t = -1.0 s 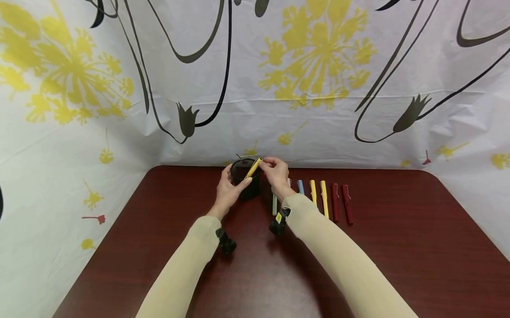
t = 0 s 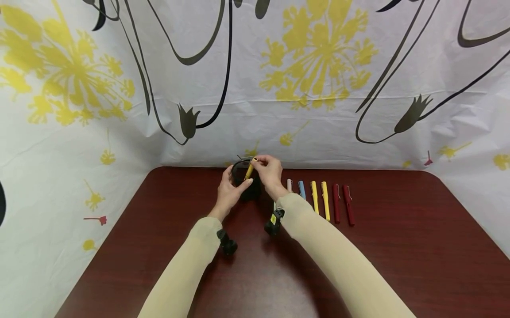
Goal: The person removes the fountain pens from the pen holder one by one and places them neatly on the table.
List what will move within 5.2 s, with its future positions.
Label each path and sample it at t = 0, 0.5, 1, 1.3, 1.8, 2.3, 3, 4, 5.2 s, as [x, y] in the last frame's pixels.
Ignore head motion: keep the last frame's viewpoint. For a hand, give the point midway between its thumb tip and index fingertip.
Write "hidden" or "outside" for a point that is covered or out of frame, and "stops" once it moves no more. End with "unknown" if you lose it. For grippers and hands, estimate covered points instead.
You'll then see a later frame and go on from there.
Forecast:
yellow fountain pen: [249, 173] [252, 170] [253, 164] [256, 161] [265, 158] [278, 159] [297, 166] [335, 173] [364, 185]
right hand: [257, 160] [261, 156] [268, 149] [276, 145] [285, 144] [300, 143] [321, 148] [357, 155] [383, 163]

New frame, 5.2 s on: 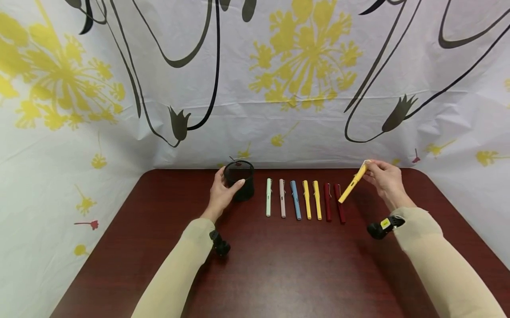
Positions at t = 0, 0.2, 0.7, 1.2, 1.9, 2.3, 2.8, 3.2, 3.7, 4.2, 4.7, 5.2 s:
yellow fountain pen: [353, 183] [355, 186] [356, 191] [356, 196] [355, 200] [354, 201] [354, 202] stops
right hand: [371, 161] [370, 163] [368, 168] [364, 172] [360, 177] [357, 178] [357, 179] [356, 181] [355, 182] stops

